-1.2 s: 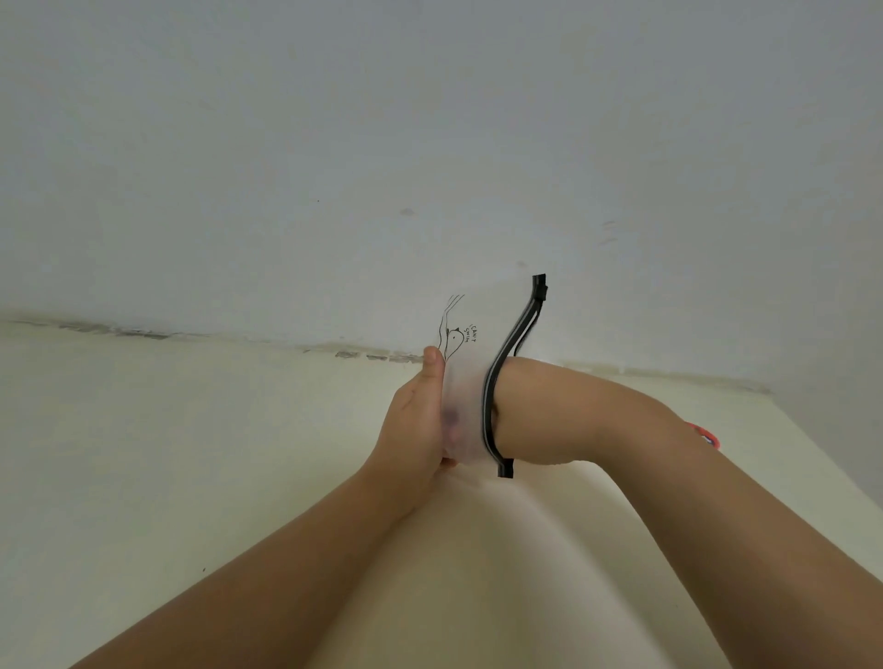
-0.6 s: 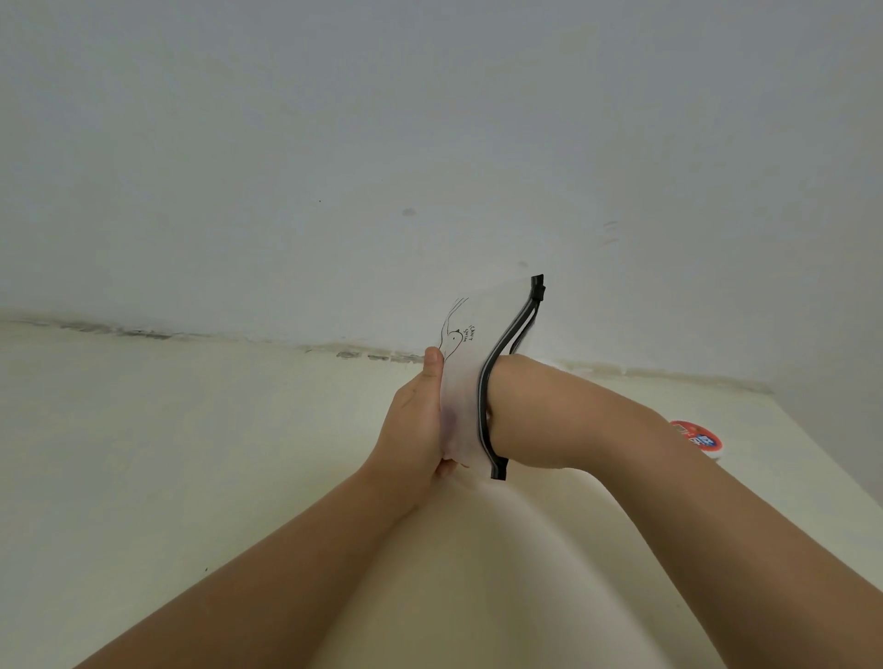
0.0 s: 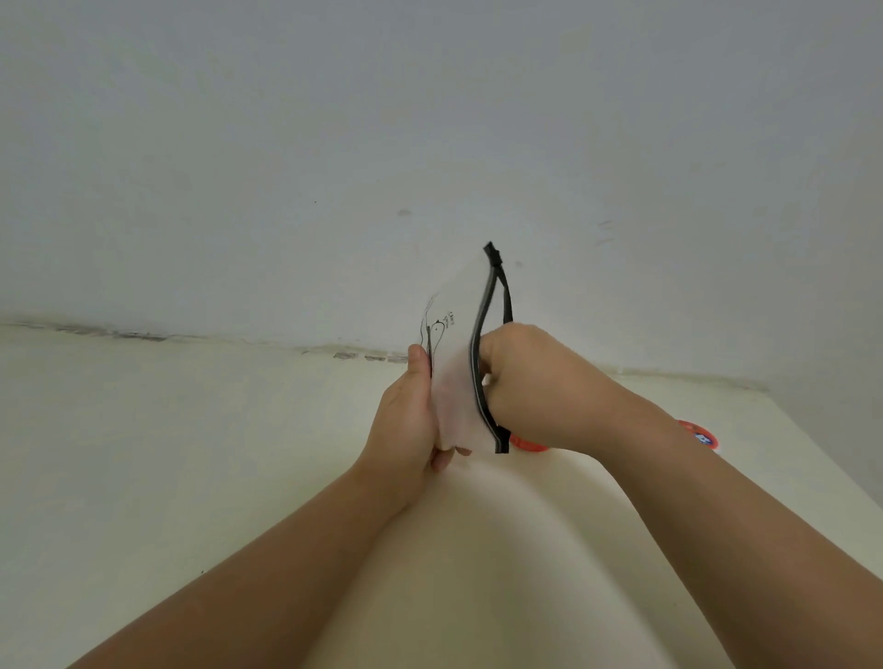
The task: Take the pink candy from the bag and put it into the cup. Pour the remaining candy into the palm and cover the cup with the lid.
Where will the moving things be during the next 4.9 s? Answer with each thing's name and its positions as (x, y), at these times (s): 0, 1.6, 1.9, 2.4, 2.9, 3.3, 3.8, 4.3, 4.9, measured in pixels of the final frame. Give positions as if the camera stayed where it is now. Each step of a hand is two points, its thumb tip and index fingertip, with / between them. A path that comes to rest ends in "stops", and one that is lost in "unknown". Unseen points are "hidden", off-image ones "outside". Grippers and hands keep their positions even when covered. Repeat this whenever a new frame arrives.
translucent zip bag with black zipper: (464, 352) (497, 253) (545, 255) (508, 319) (469, 409) (440, 426) (392, 452) (369, 466) (468, 391)
bunch of pink and yellow candies: hidden (480, 355) (566, 364) (557, 400) (517, 449) (501, 479) (491, 492) (480, 487) (445, 492)
left hand: (419, 343)/(475, 394) (445, 302)/(489, 298) (454, 269)/(495, 287) (491, 399)/(514, 383) (395, 407)/(407, 376) (458, 413)/(471, 380) (462, 455)/(463, 438) (457, 452)/(457, 414) (430, 457)/(440, 437)
right hand: (496, 385)/(476, 400) (539, 266)/(529, 276) (595, 255)/(577, 266) (561, 317)/(540, 353) (527, 381)/(510, 398) (512, 369)/(487, 383) (489, 378)/(474, 401) (476, 369)/(491, 408) (573, 334)/(541, 344)

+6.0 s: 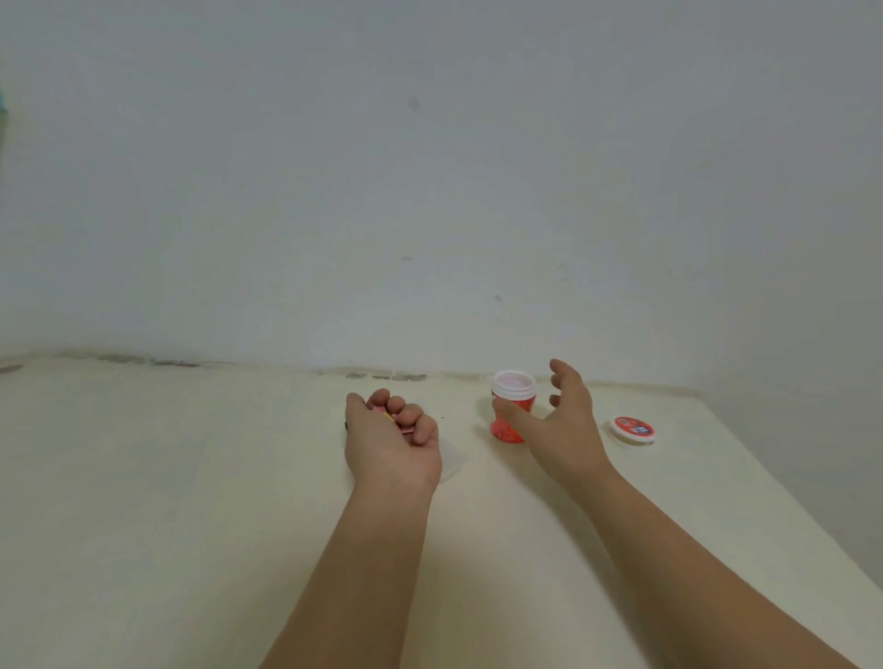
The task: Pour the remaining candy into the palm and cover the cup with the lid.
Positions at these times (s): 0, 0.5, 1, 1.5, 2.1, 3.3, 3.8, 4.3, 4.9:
red plastic cup with white rim: (513, 407) (502, 428) (500, 433) (502, 434) (501, 436) (500, 437) (501, 436) (516, 420) (516, 420)
bunch of pink and yellow candies: (397, 423) (441, 374) (455, 373) (470, 371) (471, 373) (473, 373) hidden hidden hidden
left hand: (375, 398)/(386, 398) (425, 346)/(448, 348) (453, 341)/(467, 348) (466, 335)/(481, 345) (471, 334)/(483, 347) (466, 326)/(499, 337) (456, 321)/(495, 329) (464, 387)/(470, 361) (453, 411)/(461, 380)
right hand: (496, 399)/(548, 360) (476, 426)/(486, 395) (477, 432)/(477, 409) (475, 428)/(479, 407) (478, 429)/(481, 408) (477, 425)/(480, 408) (481, 424)/(485, 403) (516, 377)/(531, 342) (609, 439)/(616, 412)

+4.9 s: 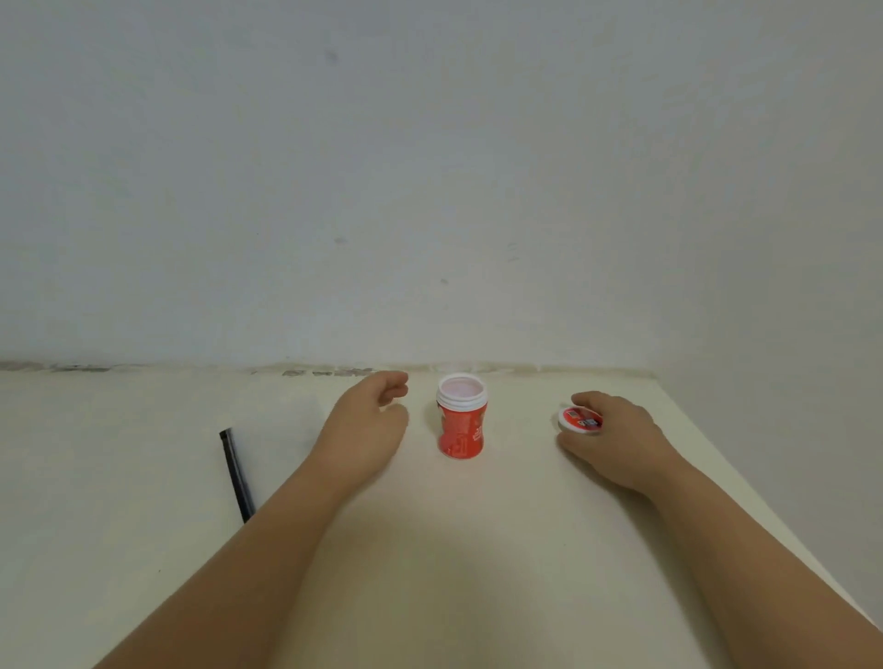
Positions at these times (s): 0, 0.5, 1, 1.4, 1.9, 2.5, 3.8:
translucent zip bag with black zipper: (283, 462) (283, 462) (283, 462) (283, 462) (283, 462) (283, 462) (225, 475)
round white lid with red label: (581, 419) (506, 368) (471, 381) (469, 388) stops
left hand: (392, 412)/(403, 375) (485, 425)/(450, 372) (487, 426)/(456, 368) (482, 434)/(461, 361) (446, 388)/(459, 362) (450, 387)/(467, 370) (299, 475)/(307, 443)
right hand: (563, 431)/(571, 401) (488, 381)/(497, 349) (457, 393)/(466, 358) (458, 408)/(459, 366) (478, 384)/(465, 367) (483, 385)/(464, 372) (304, 512)/(306, 485)

